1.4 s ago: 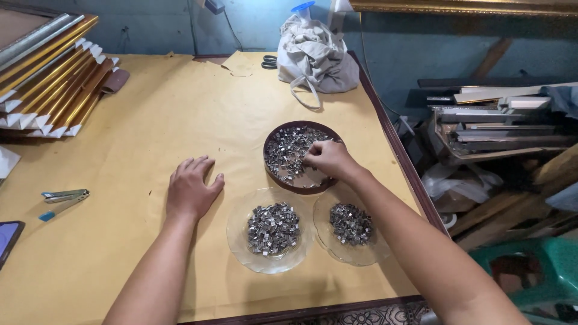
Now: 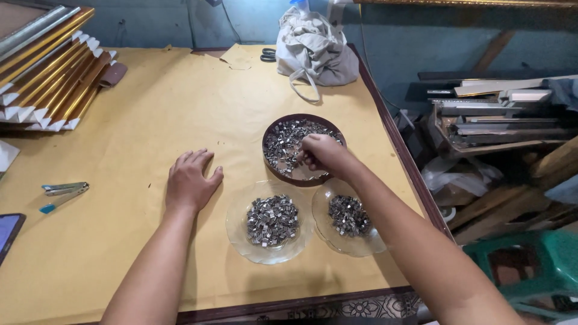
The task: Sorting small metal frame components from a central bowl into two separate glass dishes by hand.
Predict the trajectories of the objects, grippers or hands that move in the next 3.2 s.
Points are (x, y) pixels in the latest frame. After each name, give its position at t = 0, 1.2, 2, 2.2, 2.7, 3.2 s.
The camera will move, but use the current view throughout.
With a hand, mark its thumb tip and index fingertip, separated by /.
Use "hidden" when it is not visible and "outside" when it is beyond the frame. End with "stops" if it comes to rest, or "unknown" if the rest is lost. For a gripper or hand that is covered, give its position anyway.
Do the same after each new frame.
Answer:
small silver metal frame clips: (303, 155) (344, 160) (317, 131) (315, 152) (317, 153) (316, 146)
right hand: (302, 148)/(301, 152) (353, 164)/(346, 152) (320, 134)/(313, 128) (317, 155)/(317, 152) (321, 155)/(321, 157) (323, 147)/(318, 149)

